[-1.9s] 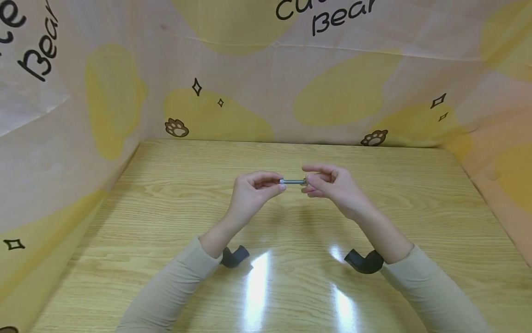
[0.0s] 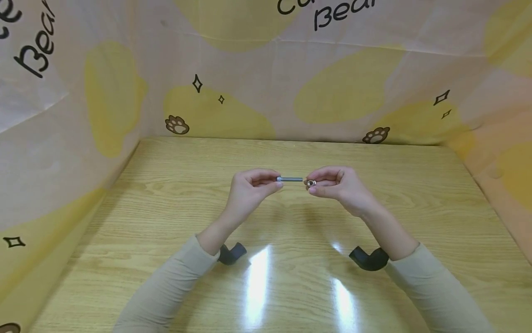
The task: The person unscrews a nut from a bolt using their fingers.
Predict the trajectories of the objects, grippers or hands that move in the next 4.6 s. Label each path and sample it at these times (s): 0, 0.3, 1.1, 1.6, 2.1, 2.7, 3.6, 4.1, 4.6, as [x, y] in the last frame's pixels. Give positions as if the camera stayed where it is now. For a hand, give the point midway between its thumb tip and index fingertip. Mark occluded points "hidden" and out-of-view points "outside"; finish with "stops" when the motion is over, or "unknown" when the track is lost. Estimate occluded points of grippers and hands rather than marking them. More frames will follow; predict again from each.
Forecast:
silver metal bolt: [290, 179] [288, 179] [286, 178] [283, 178] [281, 179] [281, 182] [282, 189] [280, 194] [278, 196]
small metal nut: [310, 184] [312, 184] [321, 183] [325, 185] [327, 184] [325, 187] [322, 192] [315, 195] [314, 196]
left hand: [278, 181] [277, 181] [275, 180] [273, 180] [272, 180] [272, 183] [274, 189] [272, 193] [270, 197]
right hand: [305, 185] [308, 186] [316, 187] [320, 187] [323, 187] [320, 190] [317, 193] [311, 198] [310, 200]

